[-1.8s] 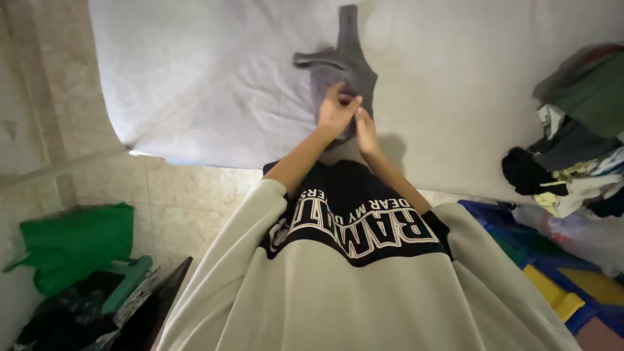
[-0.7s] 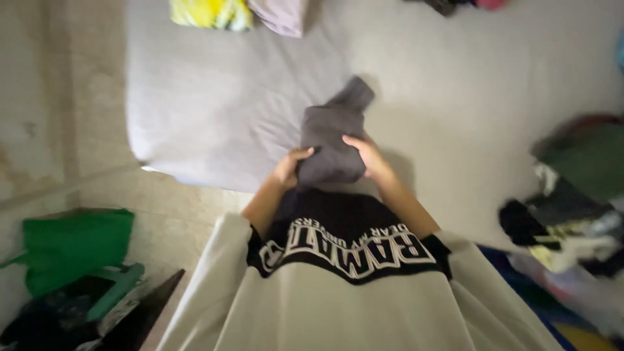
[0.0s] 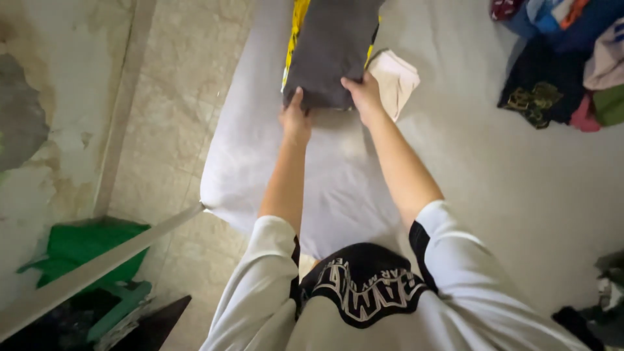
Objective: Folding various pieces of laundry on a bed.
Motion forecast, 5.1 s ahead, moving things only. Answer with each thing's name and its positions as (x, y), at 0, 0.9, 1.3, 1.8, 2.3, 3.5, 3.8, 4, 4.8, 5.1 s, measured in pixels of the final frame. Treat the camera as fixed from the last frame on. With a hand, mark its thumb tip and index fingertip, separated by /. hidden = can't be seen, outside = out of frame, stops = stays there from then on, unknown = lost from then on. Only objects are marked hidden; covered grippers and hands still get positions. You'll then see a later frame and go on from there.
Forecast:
gray tank top: (331, 51) (408, 76) stops
cream garment: hidden hidden hidden outside outside (574, 265) (601, 267) (609, 264) outside outside
khaki garment: hidden hidden hidden hidden hidden outside outside outside (592, 257) (591, 255)
left hand: (300, 88)/(297, 86) (410, 230)/(406, 223) (469, 273)/(466, 260) (609, 231)/(572, 232) (552, 236)/(550, 239) (582, 277)/(578, 264) (604, 279)/(600, 266) (606, 273)/(604, 262) (596, 270)/(600, 261) (596, 267)/(603, 262)
right hand: (341, 78)/(346, 65) (394, 227)/(392, 222) (483, 292)/(484, 285) outside outside outside outside outside outside outside

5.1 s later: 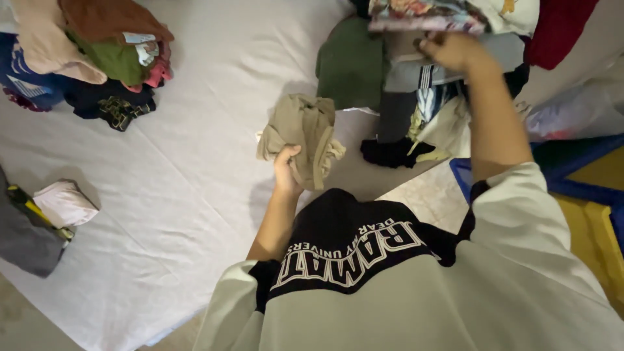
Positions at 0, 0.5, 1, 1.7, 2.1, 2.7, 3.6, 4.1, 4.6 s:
cream garment: (335, 149) (332, 157) (327, 116) (321, 60) stops
taupe brown garment: (405, 45) (382, 50) (285, 95) (329, 33) stops
white cartoon-print shirt: (509, 15) (509, 15) (509, 15) (498, 1) (445, 12) (420, 202) (289, 152) (292, 162) (242, 207)
left hand: (295, 148)/(309, 129) (292, 158)/(301, 134) (287, 118)/(296, 110) (299, 181)/(300, 177) (293, 186)/(287, 175) (341, 180)/(334, 155) (298, 205)/(293, 207) (297, 208)/(297, 206) (193, 193)/(191, 191)
right hand: (422, 47)/(430, 45) (375, 77)/(393, 82) (299, 140)/(303, 110) (460, 51)/(474, 18) (459, 17)/(465, 13) (423, 91)/(411, 76) (335, 167)/(326, 147) (312, 132)/(304, 115) (312, 179)/(300, 154)

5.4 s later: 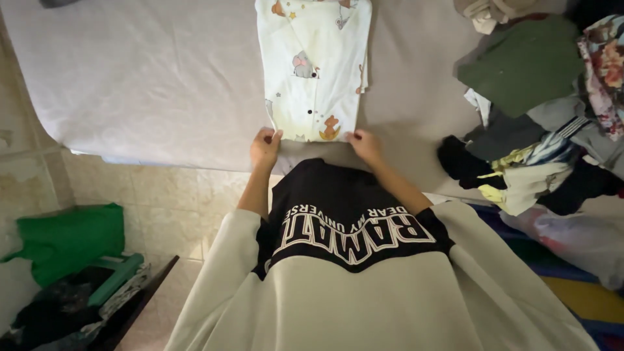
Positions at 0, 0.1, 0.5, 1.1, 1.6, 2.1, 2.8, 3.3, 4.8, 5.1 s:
white cartoon-print shirt: (314, 70) (313, 78) (316, 70) (322, 65) (277, 108) (167, 116) outside (256, 88) stops
green button-up shirt: (522, 66) (522, 66) (522, 66) (522, 66) (522, 66) (522, 66) (522, 66) (522, 66) (427, 199) (379, 224)
left hand: (280, 133)/(273, 136) (275, 140)/(268, 142) (315, 119)/(300, 94) (290, 67)/(262, 49) (246, 151)/(249, 131) (126, 138)/(141, 100) (177, 9)/(175, 8) (320, 154)/(305, 105) (370, 243)/(369, 228) (368, 245)/(366, 212)
right hand: (349, 132)/(356, 131) (348, 139)/(353, 144) (326, 118)/(335, 92) (354, 78)/(378, 63) (336, 135)/(328, 136) (262, 134)/(255, 106) (291, 27)/(311, 10) (324, 154)/(325, 147) (485, 196)/(453, 181) (389, 202)/(375, 191)

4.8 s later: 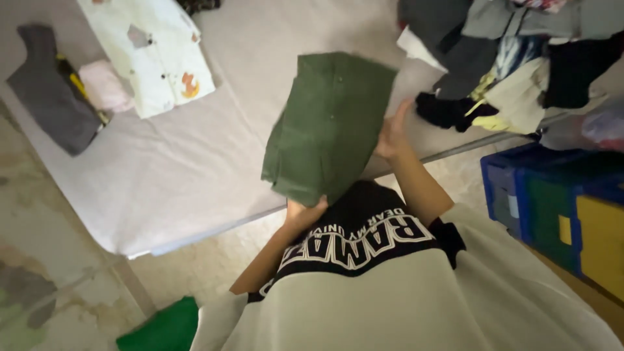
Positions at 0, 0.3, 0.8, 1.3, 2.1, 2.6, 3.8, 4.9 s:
green button-up shirt: (327, 127) (305, 174) (298, 156) (293, 116) (281, 104) (288, 121) (290, 125) (294, 129)
left hand: (326, 198)/(322, 185) (302, 194)/(287, 165) (387, 222)/(392, 199) (293, 142)/(281, 127) (298, 165)/(293, 171) (282, 178)/(279, 183) (295, 181)/(293, 193) (335, 181)/(285, 172)
right hand: (391, 99)/(355, 101) (328, 153)/(322, 152) (337, 146)/(312, 144) (329, 112)/(295, 126) (336, 134)/(348, 125) (337, 161)/(345, 159) (252, 86)/(255, 79) (272, 133)/(250, 108)

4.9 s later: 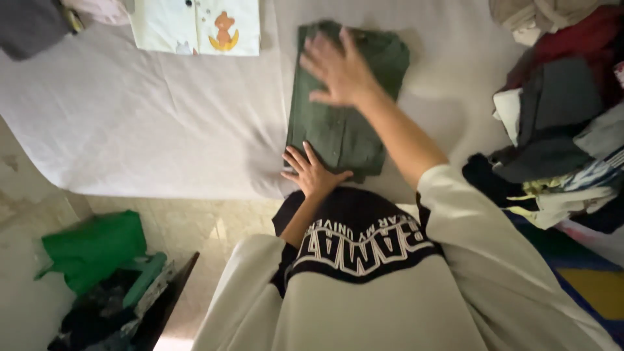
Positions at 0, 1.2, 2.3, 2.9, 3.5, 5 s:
green button-up shirt: (343, 107) outside (240, 102) stops
dark gray garment with black stripe: (558, 117) (558, 117) (558, 117) (517, 148) (429, 202) (324, 163)
plain white garment: (507, 114) (507, 114) (507, 114) (507, 114) (459, 146) (420, 178)
left hand: (351, 175)/(301, 143) outside (320, 153)/(315, 119) (427, 199)/(424, 162) (390, 189)/(385, 174) (281, 192)/(259, 192)
right hand: (312, 97)/(300, 56) outside (352, 147)/(356, 141) (480, 184)/(534, 181) (409, 232)/(413, 213) (365, 198)/(374, 185)

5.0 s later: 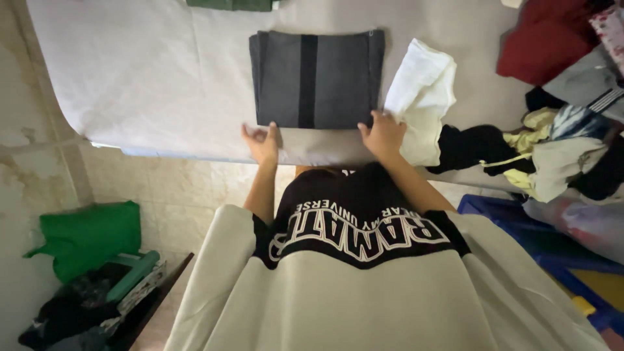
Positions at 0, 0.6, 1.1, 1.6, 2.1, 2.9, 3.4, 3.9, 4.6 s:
dark gray garment with black stripe: (317, 80) (312, 76) (319, 82) (318, 79) outside stops
plain white garment: (421, 99) (421, 99) (421, 99) (421, 99) (421, 99) (364, 132) outside outside outside
left hand: (272, 124)/(248, 124) (287, 112)/(273, 90) (296, 113)/(253, 70) (282, 96)/(272, 77) (284, 47)/(245, 25) (336, 102)/(339, 96) outside outside (388, 154)/(408, 133)
right hand: (361, 128)/(371, 115) (332, 109)/(347, 86) (349, 91)/(372, 56) (363, 79)/(378, 84) (457, 57)/(468, 45) (419, 141)/(423, 129) outside (397, 28)/(398, 1) (515, 57)/(547, 29)

